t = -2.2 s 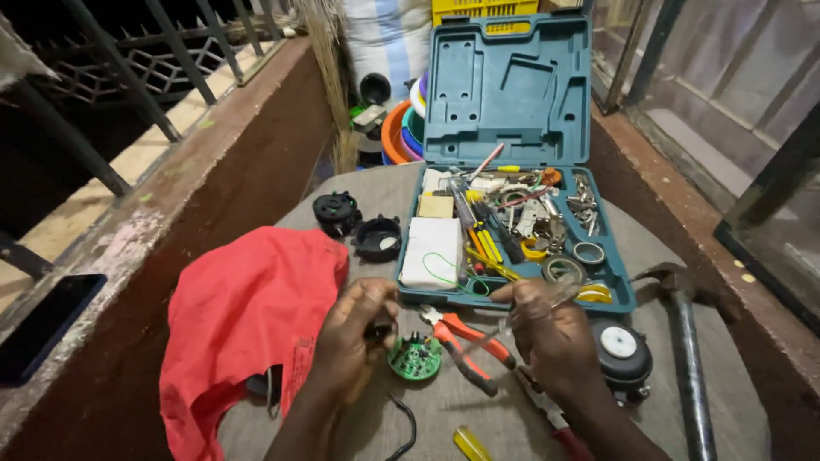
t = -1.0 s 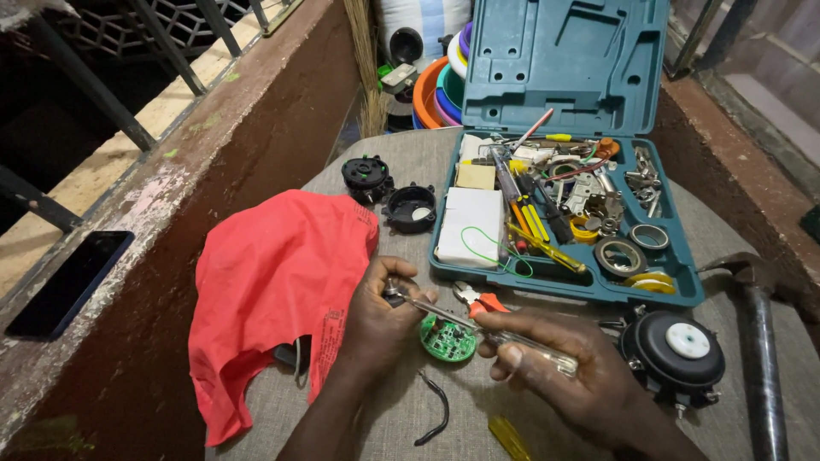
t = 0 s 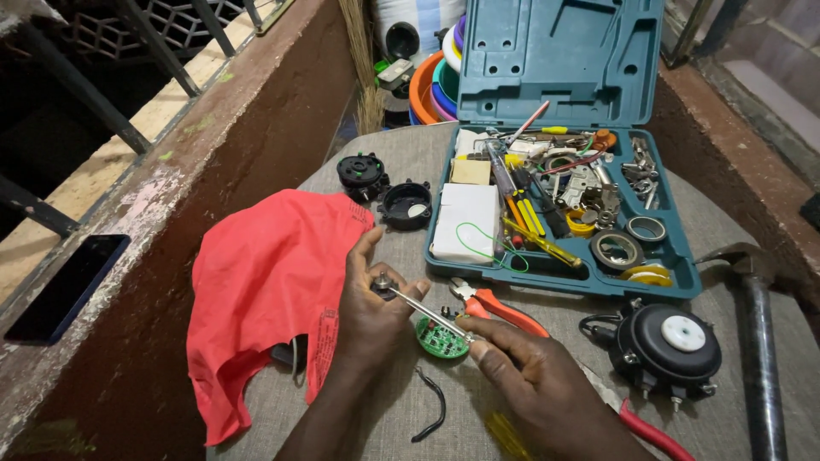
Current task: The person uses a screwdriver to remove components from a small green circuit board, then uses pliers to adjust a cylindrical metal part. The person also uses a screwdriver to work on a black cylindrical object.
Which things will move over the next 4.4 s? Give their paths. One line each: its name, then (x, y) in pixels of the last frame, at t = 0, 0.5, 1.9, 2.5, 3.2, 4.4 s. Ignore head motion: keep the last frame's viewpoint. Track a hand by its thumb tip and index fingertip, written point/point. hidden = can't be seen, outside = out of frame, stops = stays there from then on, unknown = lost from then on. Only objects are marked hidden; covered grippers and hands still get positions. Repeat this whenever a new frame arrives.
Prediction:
black cylindrical rotor with metal shaft: (383, 287) (388, 285) (464, 324) (472, 330) (467, 328) (429, 302)
clear-handled screwdriver: (468, 337) (475, 326) (514, 312) (512, 318) (512, 309) (506, 369)
left hand: (424, 285)/(381, 228) (422, 296)/(408, 264) (468, 327)/(465, 307) (472, 341)/(471, 314) (480, 349)/(466, 314) (427, 266)/(433, 294)
right hand: (475, 348)/(455, 322) (486, 339)/(464, 313) (474, 328)/(469, 328) (483, 342)/(475, 326) (479, 332)/(474, 317) (489, 333)/(505, 323)

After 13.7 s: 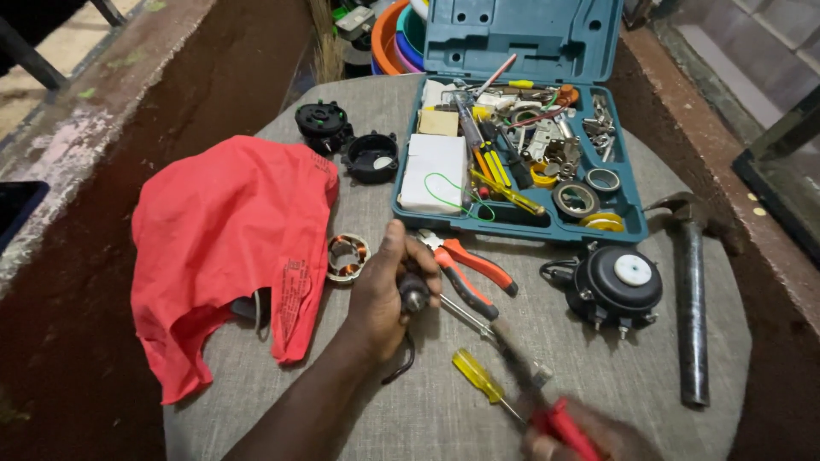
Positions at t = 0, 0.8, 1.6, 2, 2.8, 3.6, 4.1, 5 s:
black cylindrical rotor with metal shaft: (413, 293) (430, 282) (460, 320) (463, 329) (471, 323) (480, 315) (471, 316) (454, 325)
red-handled combination pliers: (547, 412) (572, 380) (574, 382) (600, 418) stops
left hand: (395, 228)/(432, 266) (420, 304)/(446, 245) (451, 342)/(476, 244) (459, 350)/(483, 260) (471, 350)/(474, 255) (470, 344)/(488, 287) (456, 310)/(496, 286) (464, 347)/(468, 317)
right hand: (532, 435)/(539, 432) (557, 417)/(569, 354) (533, 358)/(525, 331) (483, 343)/(475, 329) (497, 344)/(498, 336) (494, 343)/(501, 331) (485, 345)/(493, 332) (468, 360)/(475, 328)

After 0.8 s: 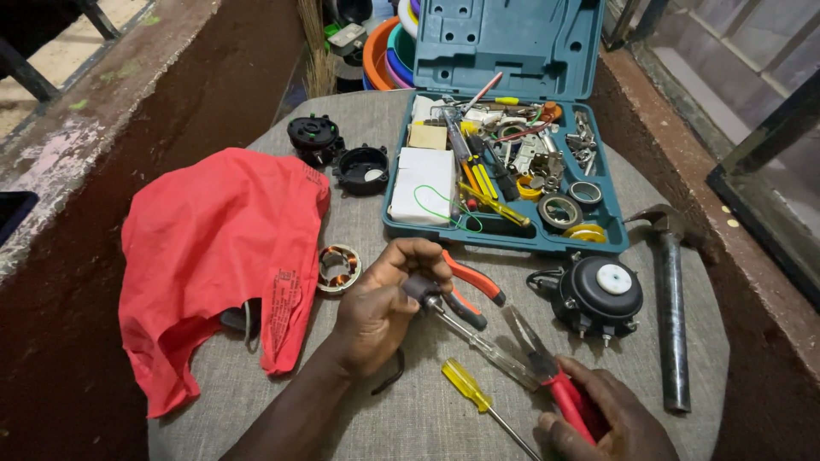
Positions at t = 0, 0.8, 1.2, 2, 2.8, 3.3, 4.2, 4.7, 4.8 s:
black cylindrical rotor with metal shaft: (422, 289) (451, 325) (454, 334) (462, 328) (470, 321) (462, 322) (445, 331) (429, 313) (421, 301)
red-handled combination pliers: (560, 384) (559, 381) (583, 413) stops
left hand: (412, 310)/(437, 253) (443, 347)/(466, 251) (450, 355)/(473, 266) (461, 355)/(464, 261) (461, 348)/(478, 293) (447, 316)/(485, 293) (454, 351)/(458, 322) (450, 328)/(454, 306) (444, 315)/(439, 294)
right hand: (547, 422)/(558, 360) (521, 362)/(514, 336) (473, 348)/(465, 335) (487, 349)/(487, 341) (484, 348)/(491, 335) (475, 350)/(483, 337) (459, 364)/(465, 333) (512, 303)/(508, 286) (520, 237)/(513, 228)

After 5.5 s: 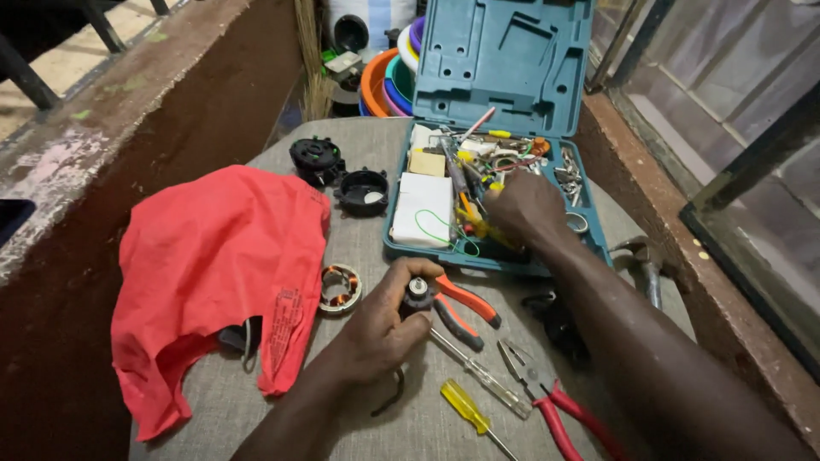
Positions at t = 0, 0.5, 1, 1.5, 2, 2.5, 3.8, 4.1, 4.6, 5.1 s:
black cylindrical rotor with metal shaft: (416, 295) (382, 411) (377, 416) (366, 415) (366, 415) (366, 413) (358, 398) (359, 400) (359, 407) (359, 390)
yellow-and-black-handled screwdriver: (484, 205) (507, 430) (486, 430) (489, 432) (472, 437) (462, 453) (454, 443) (450, 452) (451, 452) (470, 424)
left hand: (424, 315)/(442, 278) (407, 434)/(400, 393) (423, 441)/(408, 384) (400, 428)/(390, 422) (391, 429)/(389, 345) (399, 415)/(384, 339) (391, 411)/(382, 333) (392, 403)/(385, 348) (389, 406)/(390, 363) (377, 407)/(373, 348)
right hand: (492, 198)/(506, 209) (526, 451)/(520, 447) (504, 455)/(488, 423) (506, 458)/(500, 424) (483, 458)/(474, 426) outside/(451, 446) outside/(443, 422) outside/(434, 433) (448, 459)/(432, 457) (467, 446)/(453, 406)

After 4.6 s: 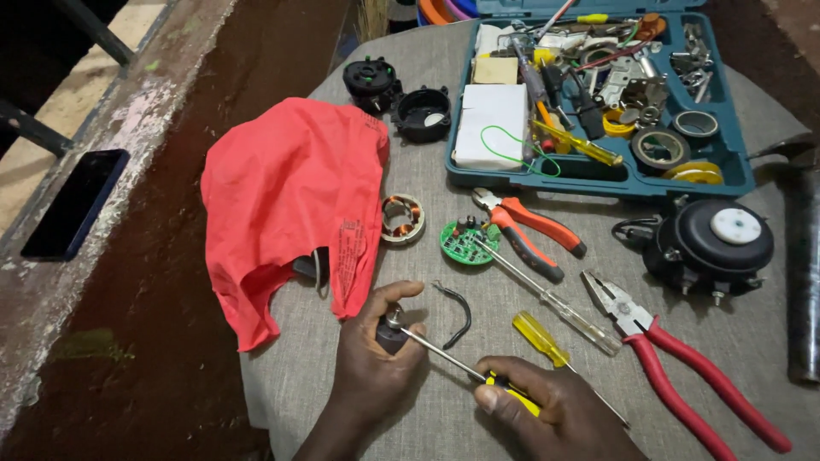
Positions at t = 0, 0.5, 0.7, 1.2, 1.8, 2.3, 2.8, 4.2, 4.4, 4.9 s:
black cylindrical rotor with metal shaft: (392, 330) (389, 314) (395, 308) (400, 311) (382, 317) (393, 314) (388, 317) (393, 305) (391, 313) (388, 322)
yellow-and-black-handled screwdriver: (486, 378) (506, 352) (499, 365) (487, 359) (478, 360) (480, 363) (476, 371) (486, 354) (480, 357) (488, 365)
left hand: (423, 330)/(424, 289) (406, 331)/(405, 274) (431, 315)/(418, 276) (436, 316)/(425, 295) (430, 320)/(412, 316) (430, 309)/(418, 320) (418, 305)/(408, 316) (421, 308)/(414, 279) (436, 313)/(419, 300) (445, 326)/(421, 333)
right hand: (483, 385)/(470, 381) (504, 374)/(492, 333) (503, 380)/(482, 344) (493, 381)/(477, 338) (484, 380)/(465, 344) (482, 400)/(480, 348) (465, 369)/(464, 373) (483, 371)/(468, 342) (477, 375)/(463, 344) (481, 384)/(475, 354)

